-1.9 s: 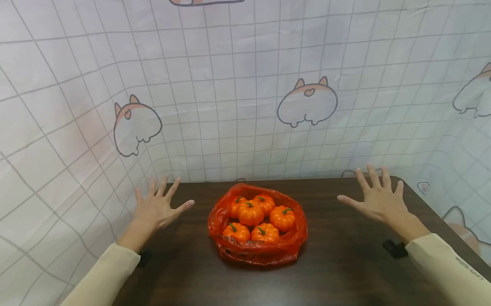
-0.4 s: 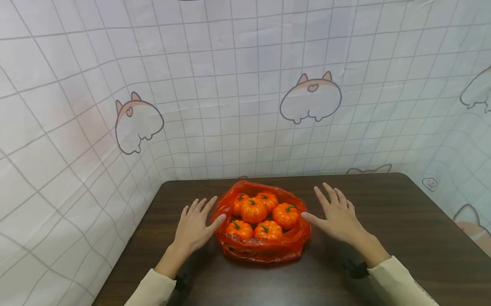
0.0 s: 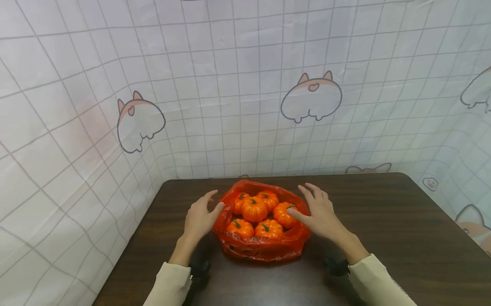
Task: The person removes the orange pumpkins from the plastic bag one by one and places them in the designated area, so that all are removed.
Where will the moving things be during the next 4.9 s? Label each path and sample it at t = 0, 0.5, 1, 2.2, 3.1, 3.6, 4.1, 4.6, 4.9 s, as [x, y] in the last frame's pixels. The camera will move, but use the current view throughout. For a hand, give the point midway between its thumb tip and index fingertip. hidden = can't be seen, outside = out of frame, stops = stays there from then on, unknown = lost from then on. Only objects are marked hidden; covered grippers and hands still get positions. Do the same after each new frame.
small orange pumpkin: [255, 210] [255, 210] [255, 210] [255, 208] [257, 203] [265, 197] [278, 189] [291, 184] [298, 184]
left hand: [221, 195] [222, 195] [222, 198] [223, 202] stops
right hand: [291, 196] [273, 195] [260, 195] [254, 202] [255, 198] [262, 192] [275, 186] [289, 181] [295, 180]

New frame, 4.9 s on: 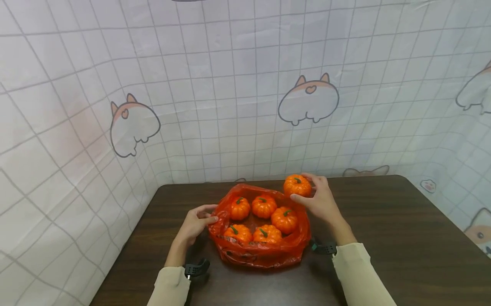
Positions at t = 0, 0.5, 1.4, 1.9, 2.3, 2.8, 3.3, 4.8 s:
small orange pumpkin: [297, 187] [308, 190] [314, 200] stops
right hand: [294, 183] [305, 186] [310, 196] [310, 196] [310, 195] [310, 193] [310, 193] [318, 182]

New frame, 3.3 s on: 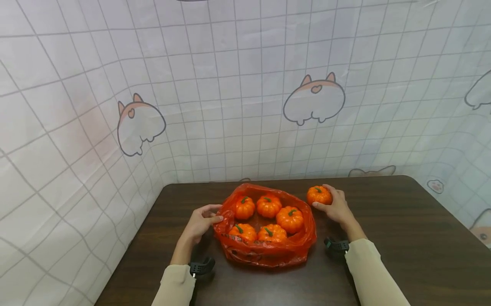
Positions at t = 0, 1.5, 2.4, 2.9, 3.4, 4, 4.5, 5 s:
right hand: [315, 193] [323, 182] [300, 176] [287, 194] [275, 208] [273, 221] [273, 228] [271, 233]

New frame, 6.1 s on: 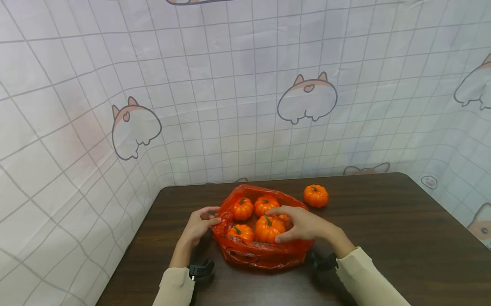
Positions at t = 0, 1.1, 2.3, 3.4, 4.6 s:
small orange pumpkin: [270, 229] [277, 220] [290, 202] [316, 189] [342, 185]
right hand: [269, 224] [274, 213] [289, 198] [313, 185] [337, 180]

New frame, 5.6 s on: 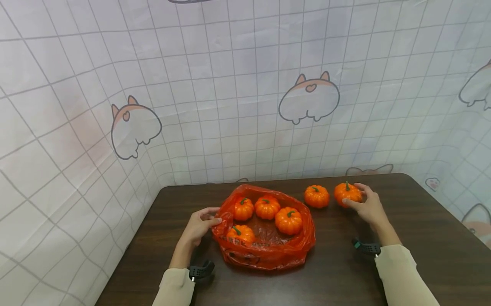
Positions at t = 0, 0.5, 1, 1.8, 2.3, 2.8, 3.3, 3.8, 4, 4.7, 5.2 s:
right hand: [344, 189] [341, 192] [341, 192] [343, 191] [348, 178] [320, 180] [298, 191] [288, 202] [287, 206] [286, 213] [282, 218]

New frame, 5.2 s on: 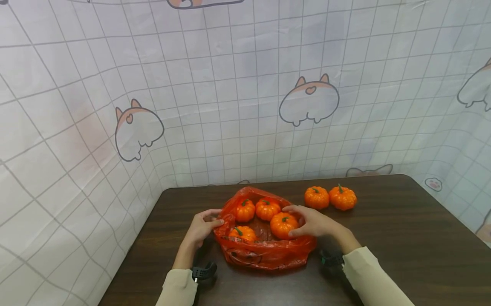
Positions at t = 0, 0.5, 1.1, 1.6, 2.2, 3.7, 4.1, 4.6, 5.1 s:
small orange pumpkin: [284, 225] [283, 227] [282, 225] [284, 219] [286, 216] [298, 202] [307, 196] [317, 190] [323, 187]
right hand: [283, 218] [282, 220] [282, 219] [283, 214] [285, 211] [299, 198] [307, 193] [316, 186] [322, 183]

